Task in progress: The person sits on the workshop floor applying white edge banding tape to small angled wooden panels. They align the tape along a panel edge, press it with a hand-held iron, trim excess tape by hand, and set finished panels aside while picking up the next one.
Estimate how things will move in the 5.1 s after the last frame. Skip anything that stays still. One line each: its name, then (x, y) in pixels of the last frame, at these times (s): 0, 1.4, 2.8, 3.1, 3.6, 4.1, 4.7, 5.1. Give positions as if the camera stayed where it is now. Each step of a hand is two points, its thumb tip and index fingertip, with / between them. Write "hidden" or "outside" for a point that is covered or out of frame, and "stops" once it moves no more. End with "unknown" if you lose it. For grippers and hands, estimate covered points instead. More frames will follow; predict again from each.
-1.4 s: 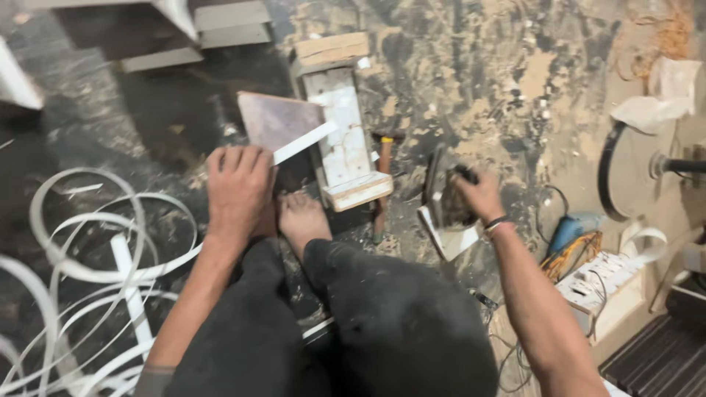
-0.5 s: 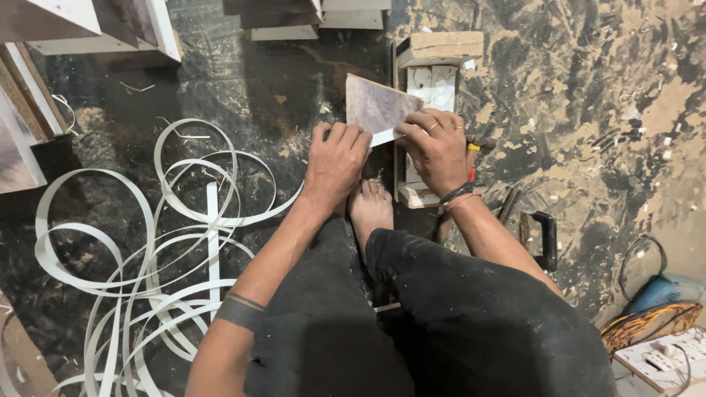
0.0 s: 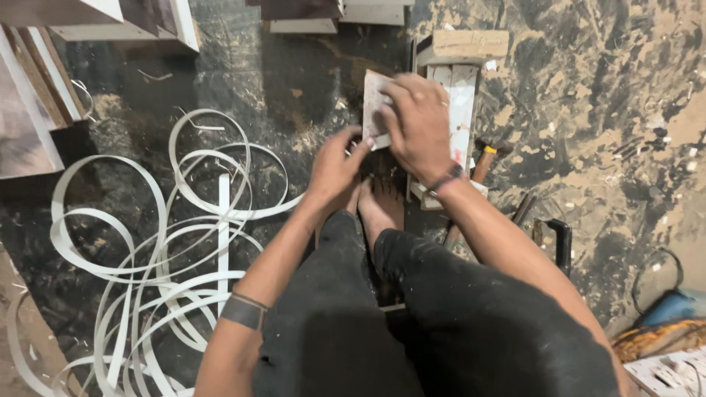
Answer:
tapered laminated wooden box piece: (378, 110) (394, 114) stops
long white edge banding tape: (182, 232) (176, 226) (176, 226) (176, 226) (176, 226) (176, 226) (164, 240) (164, 231)
left hand: (366, 141)/(360, 130) (367, 146)/(366, 137) (366, 145)/(366, 139) (366, 143)/(368, 138) (366, 144)/(366, 139) (366, 143)/(364, 135) (294, 194)/(290, 181) (308, 210)/(300, 194)
right hand: (383, 109)/(386, 90) (431, 97)/(450, 63) (439, 124)/(442, 122) (438, 124)/(438, 121) (431, 125)/(446, 124) (466, 120)/(463, 122) (442, 124)/(442, 131) (399, 149)/(397, 147)

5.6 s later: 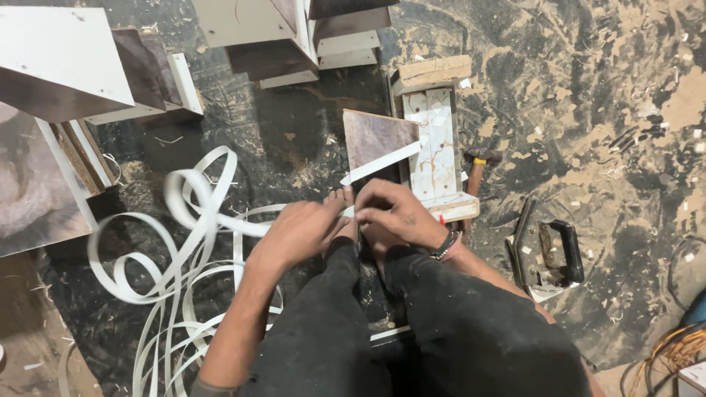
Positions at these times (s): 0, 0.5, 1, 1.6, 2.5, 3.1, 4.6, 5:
clothes iron with black handle: (550, 249) (550, 249) (550, 249) (550, 249) (550, 249) (548, 254) (401, 131) (401, 143)
long white edge banding tape: (188, 243) (209, 199) (207, 218) (218, 211) (204, 214) (200, 218) (181, 247) (177, 250)
left hand: (342, 222)/(337, 209) (221, 179)/(213, 170) (368, 132)/(386, 110) (367, 114)/(380, 108) (379, 130)/(379, 119) (376, 127)/(380, 113) (350, 120)/(352, 110) (356, 118)/(355, 109)
right hand: (358, 216)/(355, 205) (438, 149)/(437, 142) (427, 130)/(427, 127) (422, 130)/(421, 123) (479, 153)/(485, 140) (571, 240)/(568, 239) (418, 129)/(424, 106) (422, 124)/(432, 113)

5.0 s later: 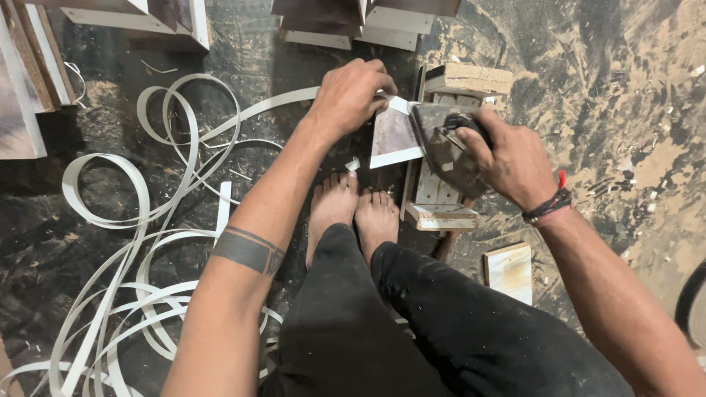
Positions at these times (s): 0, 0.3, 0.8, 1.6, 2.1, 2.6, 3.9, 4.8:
tapered laminated wooden box piece: (393, 135) (393, 135) (381, 133) (376, 136) (373, 146) (373, 146) (406, 131) (407, 136)
clothes iron with black handle: (452, 147) (450, 156) (421, 133) (399, 120) (403, 128) (403, 124) (485, 160) (565, 277)
left hand: (386, 103)/(388, 94) (383, 105)/(388, 96) (382, 100)/(386, 82) (377, 90)/(371, 86) (385, 82)/(398, 62) (342, 104)/(346, 87) (381, 94)/(386, 85) (387, 105)/(391, 91)
right hand: (461, 129)/(470, 121) (466, 117)/(475, 126) (436, 86)/(453, 93) (416, 71)/(440, 73) (414, 74)/(441, 76) (412, 78)/(440, 79) (489, 146)/(504, 140) (499, 194)/(506, 183)

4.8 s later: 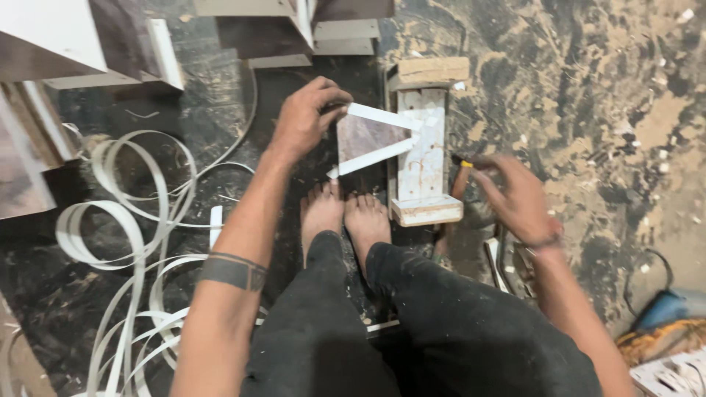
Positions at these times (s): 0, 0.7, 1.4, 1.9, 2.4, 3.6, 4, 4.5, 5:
left hand: (347, 111)/(348, 97) (342, 105)/(340, 99) (373, 156)/(370, 104) (376, 163)/(368, 109) (361, 150)/(358, 101) (367, 150)/(359, 99) (366, 148)/(360, 99) (361, 152)/(358, 103) (371, 183)/(379, 107)
right hand: (478, 179)/(485, 167) (346, 88)/(354, 90) (381, 112)/(383, 104) (404, 129)/(394, 121) (404, 128)/(396, 121) (407, 122)/(418, 130) (422, 117)/(431, 119) (388, 119)/(393, 114) (402, 122)/(398, 117)

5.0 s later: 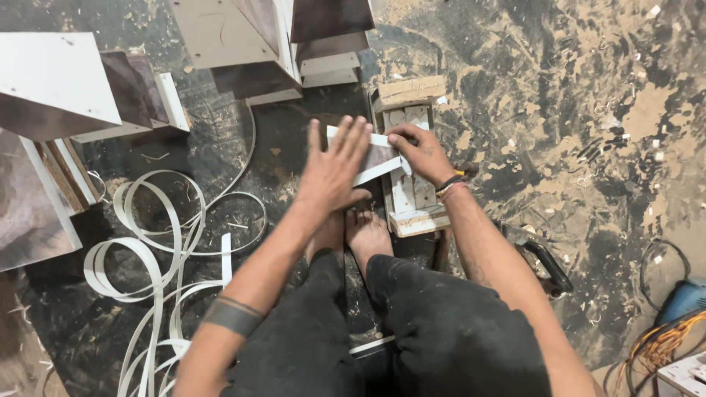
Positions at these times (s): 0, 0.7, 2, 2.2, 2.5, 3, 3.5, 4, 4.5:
tapered laminated wooden box piece: (372, 156) (371, 203) (369, 213) (365, 215) (358, 217) (360, 228) (371, 211) (361, 215) (354, 215)
left hand: (367, 199)/(367, 128) (361, 228)/(341, 157) (351, 195)/(342, 167) (349, 195)/(341, 168) (344, 198)/(338, 162) (316, 188)/(357, 169) (330, 192)/(338, 162) (339, 196)/(333, 163) (326, 185)/(331, 164)
right hand: (391, 139)/(388, 135) (389, 230)/(398, 156) (404, 206)/(384, 174) (397, 212)/(381, 178) (380, 235)/(383, 180) (393, 224)/(373, 190) (399, 217)/(398, 175) (394, 221)/(385, 180) (387, 223)/(381, 182)

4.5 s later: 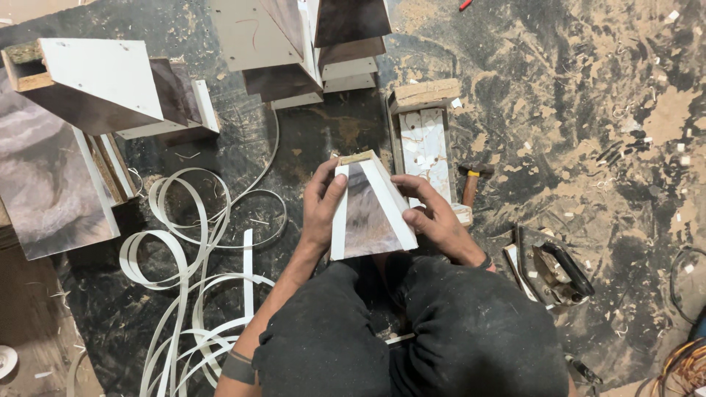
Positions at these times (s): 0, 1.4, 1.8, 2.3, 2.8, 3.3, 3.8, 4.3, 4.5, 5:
tapered laminated wooden box piece: (370, 208) (392, 185) (412, 192) (402, 203) (400, 187) (404, 190) (406, 195) (413, 198) stops
left hand: (343, 179)/(349, 161) (384, 230)/(390, 174) (381, 221)/(358, 150) (360, 190)/(355, 167) (366, 202)/(354, 187) (359, 200)/(355, 194) (358, 201)/(361, 204) (374, 214)/(372, 211) (376, 215)/(373, 214) (378, 221)/(370, 216)
right hand: (401, 214)/(396, 179) (387, 226)/(416, 166) (411, 233)/(439, 165) (415, 228)/(429, 159) (429, 197)/(445, 144) (428, 198)/(444, 144) (438, 186)/(443, 144) (446, 177)/(446, 143) (444, 177)/(444, 145) (438, 181)/(443, 147)

